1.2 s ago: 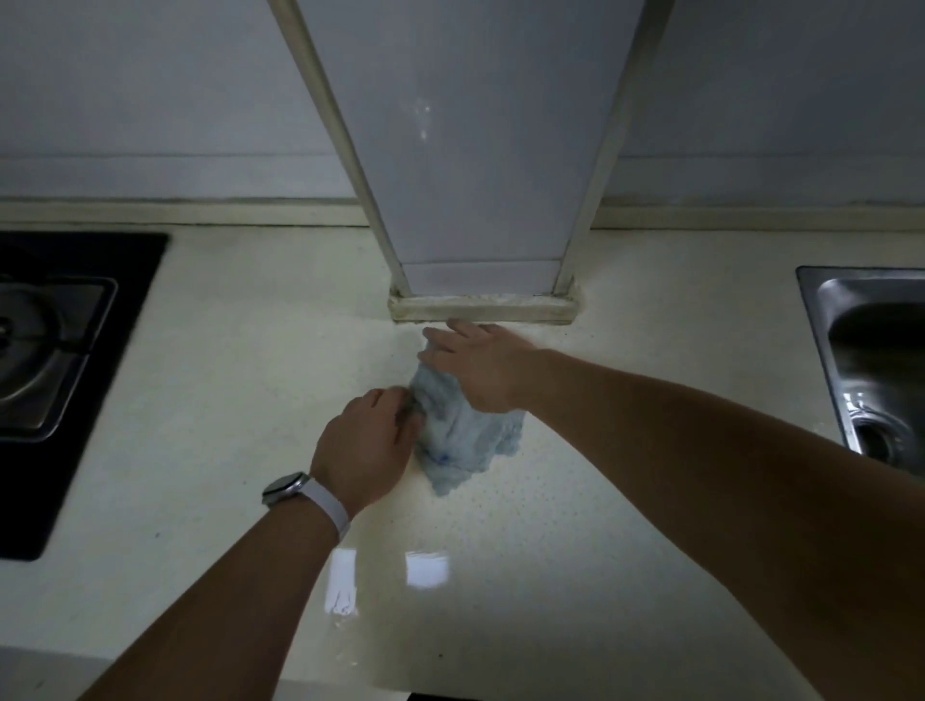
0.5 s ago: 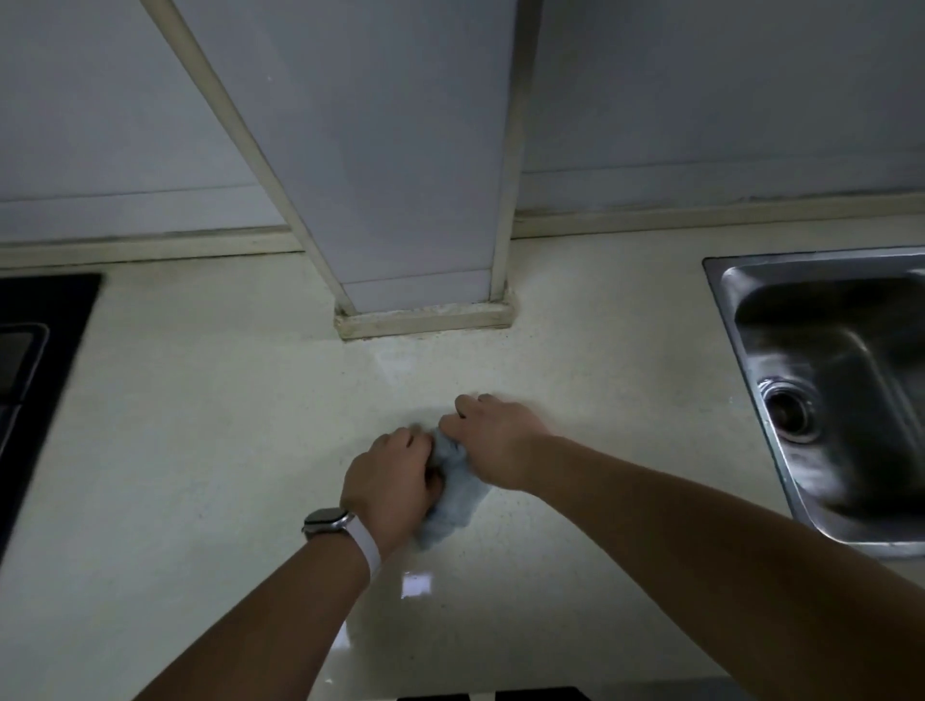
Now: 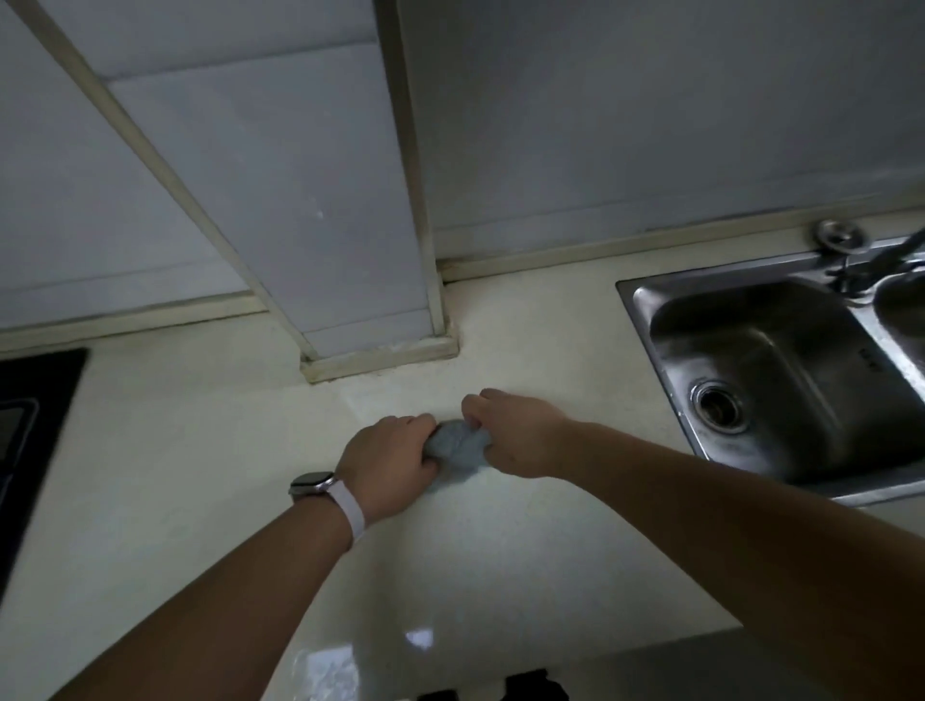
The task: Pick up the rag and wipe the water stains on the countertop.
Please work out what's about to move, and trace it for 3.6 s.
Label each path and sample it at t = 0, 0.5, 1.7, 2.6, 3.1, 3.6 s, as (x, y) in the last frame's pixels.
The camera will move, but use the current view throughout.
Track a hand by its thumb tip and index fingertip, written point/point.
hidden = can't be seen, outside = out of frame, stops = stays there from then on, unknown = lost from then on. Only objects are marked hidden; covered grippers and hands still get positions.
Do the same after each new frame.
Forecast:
blue-gray rag: (457, 445) (516, 389) (522, 325) (514, 315) (511, 309) (519, 287)
left hand: (433, 457)/(426, 451) (474, 391)/(485, 378) (482, 295)/(482, 292) (513, 325)/(503, 292) (499, 316)/(499, 284) (496, 308)/(491, 288)
right hand: (487, 444)/(473, 426) (546, 383)/(546, 365) (543, 296)/(539, 288) (531, 314)/(519, 285) (527, 316)/(518, 285) (539, 283)/(531, 257)

